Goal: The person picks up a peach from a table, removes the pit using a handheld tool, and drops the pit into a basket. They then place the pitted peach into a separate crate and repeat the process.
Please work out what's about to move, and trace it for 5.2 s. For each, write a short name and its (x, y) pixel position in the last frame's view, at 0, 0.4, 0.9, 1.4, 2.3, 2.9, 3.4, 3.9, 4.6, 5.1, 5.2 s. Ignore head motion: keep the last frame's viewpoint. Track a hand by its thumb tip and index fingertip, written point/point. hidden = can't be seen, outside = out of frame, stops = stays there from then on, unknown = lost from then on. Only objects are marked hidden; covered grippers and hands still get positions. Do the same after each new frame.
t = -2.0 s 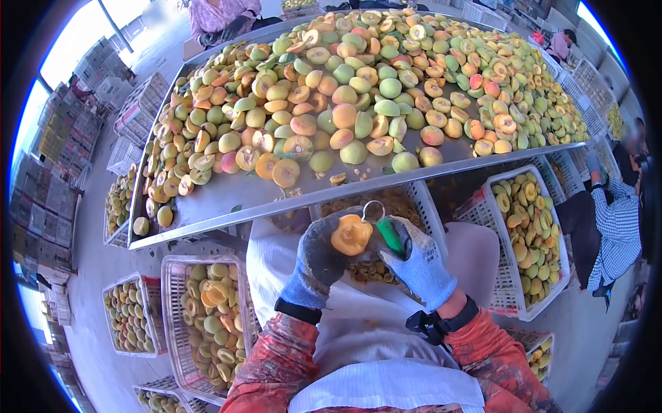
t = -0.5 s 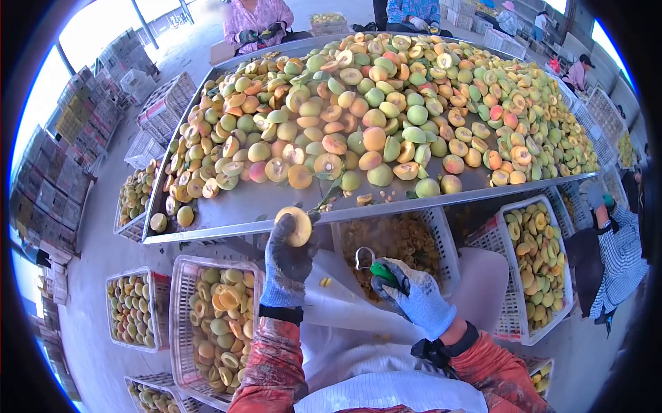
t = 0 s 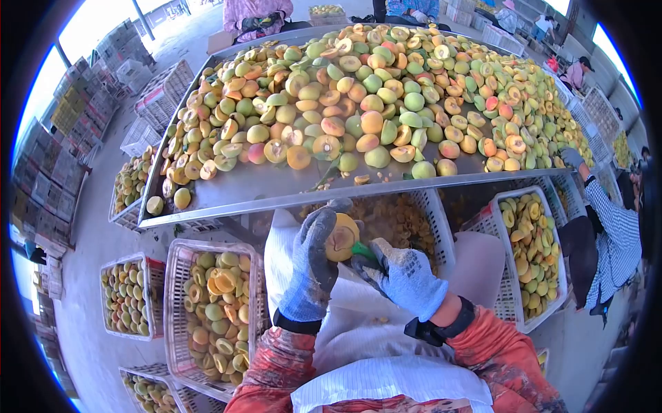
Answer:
green-handled pitting tool: (360, 250) (363, 256) (377, 261) (402, 248) (427, 222) (416, 222) (402, 240) (375, 250) (420, 237) (421, 246) (426, 241)
yellow peach half: (340, 237) (351, 240) (362, 236) (386, 227) (394, 203) (408, 208) (383, 221) (373, 220) hidden hidden hidden
orange peach half: (298, 157) (298, 157) (298, 157) (298, 157) (298, 157) (298, 157) (298, 157) (298, 157) (300, 150) (292, 161) (282, 170)
left hand: (329, 225)/(337, 209) (353, 227)/(345, 209) (353, 213)/(358, 206) (388, 202)/(392, 206) (390, 180)/(402, 188) (410, 208)/(408, 183) (375, 199)/(389, 197) (357, 197)/(370, 193) (307, 160)/(287, 147) (297, 167)/(289, 154) (286, 169)/(289, 159)
right hand: (362, 269)/(375, 253) (365, 275)/(359, 275) (368, 287)/(375, 267) (401, 271)/(387, 262) (428, 240)/(408, 229) (409, 229)/(410, 224) (401, 256)/(410, 236) (371, 268)/(377, 245) (417, 249)/(426, 236) stops

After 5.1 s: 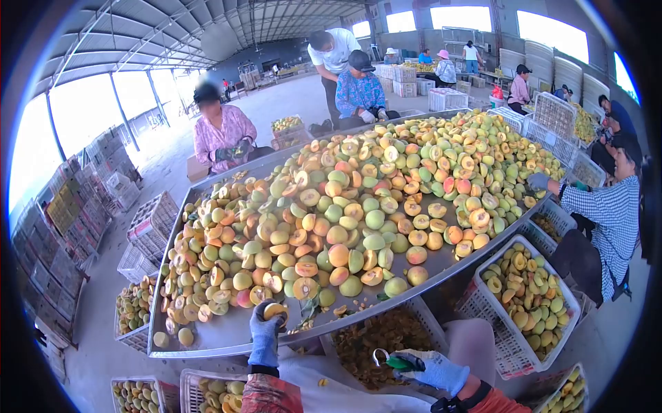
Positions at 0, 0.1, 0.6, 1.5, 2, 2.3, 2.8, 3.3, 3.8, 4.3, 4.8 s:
green-handled pitting tool: (395, 362) (399, 357) (346, 384) (362, 378) (372, 384) (365, 382) (368, 377) (372, 374) (378, 370) (377, 364) (375, 379)
orange peach half: (274, 311) (265, 325) (322, 383) (340, 374) (351, 386) (350, 377) (359, 371) (362, 366) (369, 362) (363, 355) (369, 362)
left hand: (279, 314)/(271, 303) (269, 323)/(270, 312) (306, 366)/(326, 356) (327, 359)/(339, 350) (344, 365)/(364, 370) (342, 366)/(340, 353) (349, 360)/(359, 345) (348, 348)/(360, 338) (350, 350)/(357, 338) (339, 339)/(358, 330) (355, 352)/(355, 339)
right hand: (398, 371)/(400, 353) (394, 370)/(399, 356) (349, 400)/(354, 378) (363, 393)/(368, 371) (378, 397)/(372, 371) (365, 398)/(371, 376) (362, 393)/(369, 376) (372, 388)/(376, 365) (375, 385)/(380, 367) (379, 377)/(385, 357) (368, 390)/(371, 372)

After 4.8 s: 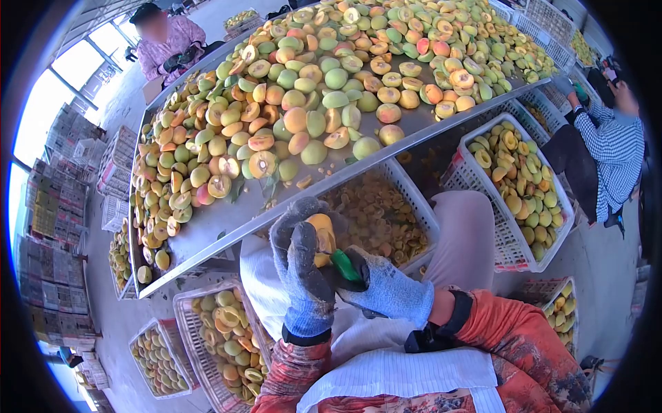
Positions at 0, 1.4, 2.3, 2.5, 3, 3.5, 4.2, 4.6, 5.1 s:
green-handled pitting tool: (343, 264) (343, 264) (350, 237) (345, 246) (347, 253) (341, 257) (334, 243) (370, 215) (367, 214)
orange peach half: (322, 239) (328, 248) (324, 229) (327, 236) (317, 232) (317, 226) (317, 218) (287, 209) hidden
left hand: (304, 226)/(305, 208) (317, 236)/(315, 221) (302, 213)/(318, 203) (317, 217)/(317, 208) (315, 236)/(310, 210) (332, 222)/(328, 211) (298, 193)/(315, 190) (266, 195)/(272, 190) (242, 183)/(232, 184)
right hand: (336, 281)/(337, 255) (347, 282)/(349, 256) (365, 253)/(358, 223) (360, 260)/(356, 236) (344, 285)/(347, 264) (336, 278)/(338, 267) (333, 270)/(325, 255) (363, 245)/(364, 223) (368, 231)/(370, 209)

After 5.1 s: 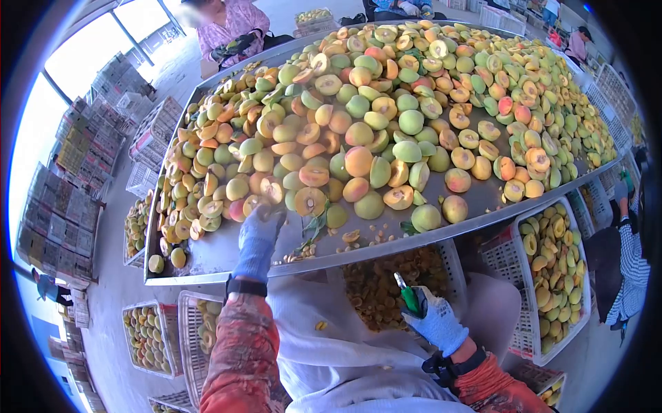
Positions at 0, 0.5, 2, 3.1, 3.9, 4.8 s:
green-handled pitting tool: (409, 296) (416, 301) (360, 348) (353, 351) (348, 343) (351, 351)
large yellow peach half: (309, 201) (305, 217) (331, 349) (338, 342) (340, 329) (352, 302)
left hand: (283, 220)/(271, 214) (298, 215)/(292, 203) (305, 337)/(318, 307) (330, 324)/(336, 309) (316, 306)/(336, 300) (336, 277)/(346, 266)
right hand: (404, 314)/(413, 291) (404, 323)/(407, 306) (365, 364)/(373, 340) (350, 377)/(364, 351) (350, 370)/(363, 340) (340, 380)/(348, 353)

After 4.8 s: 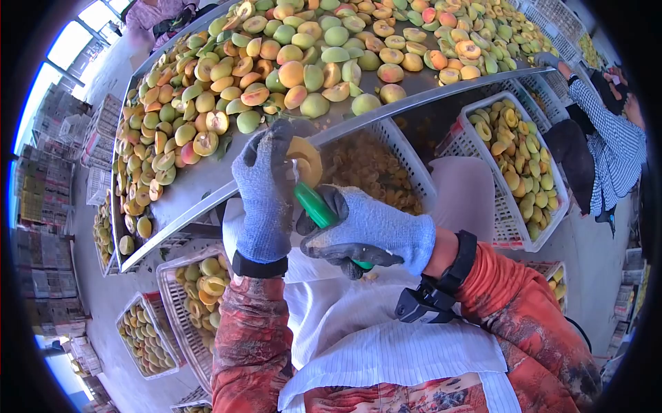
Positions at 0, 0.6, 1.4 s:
green-handled pitting tool: (313, 205) (387, 176) (340, 205)
large yellow peach half: (303, 162) (298, 162) (316, 189)
left hand: (281, 138)/(290, 133) (272, 146)/(292, 140) (283, 168)/(311, 157)
right hand: (311, 245)/(312, 214) (380, 194)/(388, 173) (349, 224)/(352, 194)

